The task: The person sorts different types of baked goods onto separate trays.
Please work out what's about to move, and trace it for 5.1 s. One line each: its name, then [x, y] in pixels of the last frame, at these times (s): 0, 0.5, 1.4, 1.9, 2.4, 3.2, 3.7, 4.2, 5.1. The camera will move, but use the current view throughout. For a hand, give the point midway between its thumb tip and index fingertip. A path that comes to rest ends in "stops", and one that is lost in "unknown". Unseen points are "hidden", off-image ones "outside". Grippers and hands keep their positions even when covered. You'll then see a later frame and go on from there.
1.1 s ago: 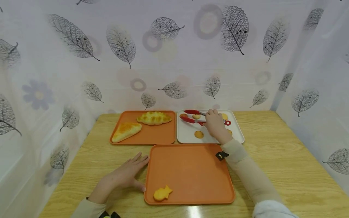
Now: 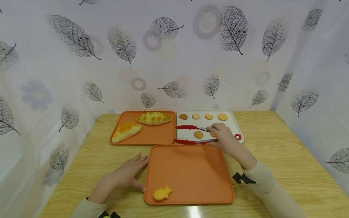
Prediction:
red-tipped metal tongs: [200, 134] [194, 154] [187, 175] [188, 173] [195, 157] [206, 136] [206, 133] [205, 133] [221, 125]
yellow fish-shaped biscuit: [162, 193] [162, 193] [162, 193] [166, 190] [173, 169] [185, 138] [187, 131] stops
right hand: [207, 137] [201, 153] [192, 173] [193, 169] [202, 156] [213, 137] [213, 135] [212, 136] [227, 127]

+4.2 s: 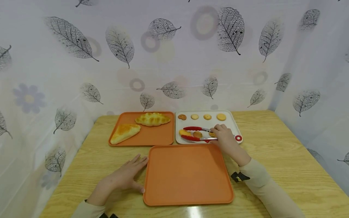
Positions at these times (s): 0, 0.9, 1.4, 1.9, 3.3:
red-tipped metal tongs: [203, 134] [219, 125] [231, 119] [245, 118] hidden
right hand: [210, 136] [225, 127] [238, 124] [251, 122] unknown

